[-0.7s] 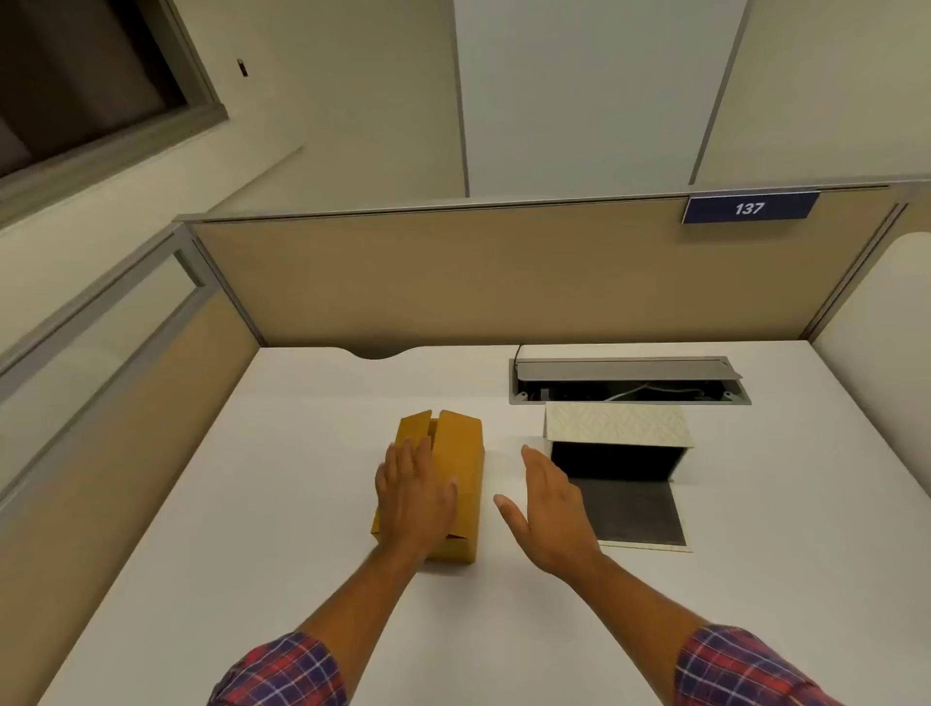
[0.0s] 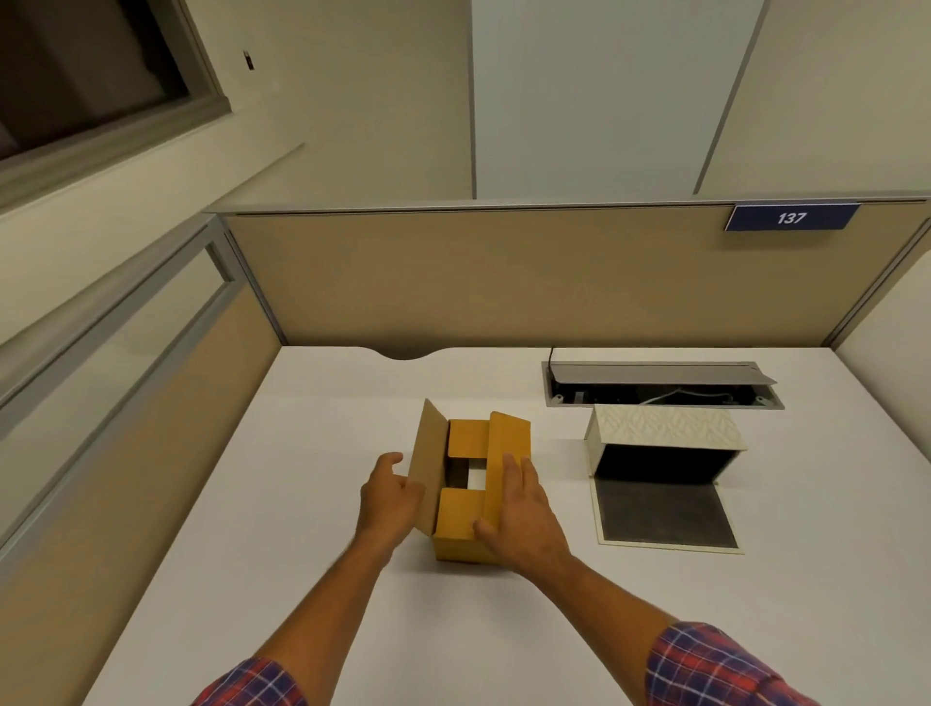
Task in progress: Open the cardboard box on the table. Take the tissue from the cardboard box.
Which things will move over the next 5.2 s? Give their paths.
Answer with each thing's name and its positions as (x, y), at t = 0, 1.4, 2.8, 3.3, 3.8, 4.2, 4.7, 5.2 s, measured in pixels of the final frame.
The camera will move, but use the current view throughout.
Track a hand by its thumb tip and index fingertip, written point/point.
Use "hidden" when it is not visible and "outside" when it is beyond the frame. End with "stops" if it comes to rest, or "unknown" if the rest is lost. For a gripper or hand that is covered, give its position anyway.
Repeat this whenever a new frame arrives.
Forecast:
white tissue stack: (477, 479) (477, 479) (477, 479) (477, 479) (493, 482) (500, 482) (501, 482) (493, 455)
left hand: (411, 485)/(394, 454) (457, 527)/(435, 467) (455, 551)/(432, 464) (491, 491)/(466, 444) (509, 478)/(478, 488) (522, 480)/(489, 489) (521, 467)/(506, 476) (497, 441)/(496, 438)
right hand: (470, 518)/(509, 455) (515, 516)/(502, 507) (494, 437)/(511, 412) (510, 440)/(523, 412) (529, 487)/(538, 451) (539, 493)/(543, 455) (543, 488)/(547, 451) (506, 419)/(517, 415)

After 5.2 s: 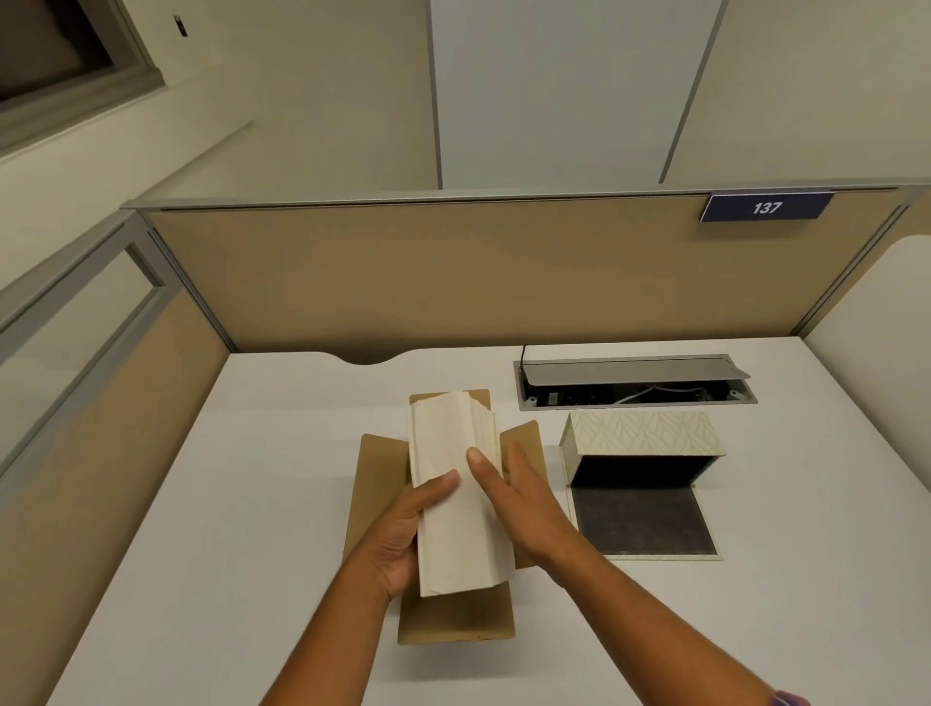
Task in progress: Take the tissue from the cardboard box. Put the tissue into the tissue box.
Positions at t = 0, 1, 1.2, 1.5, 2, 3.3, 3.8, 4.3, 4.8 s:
white tissue stack: (460, 492) (646, 503) (705, 520) (695, 528) (654, 495) (663, 493) hidden hidden hidden
patterned cream tissue box: (640, 466) (640, 466) (640, 466) (640, 466) (640, 466) (660, 462) (668, 495) (663, 511) (666, 511)
left hand: (464, 474)/(465, 465) (622, 472)/(612, 464) (652, 503)/(641, 500) (651, 524)/(629, 530) (599, 468)/(588, 495) (588, 455)/(584, 454) (597, 484)/(598, 500) (611, 526)/(589, 527) (610, 524)/(573, 498)
right hand: (472, 458)/(486, 441) (728, 556)/(720, 520) (784, 539)/(767, 527) (761, 518)/(748, 525) (713, 474)/(703, 486) (736, 442)/(729, 446) (748, 504)/(740, 519) (739, 532)/(736, 570) (734, 542)/(757, 524)

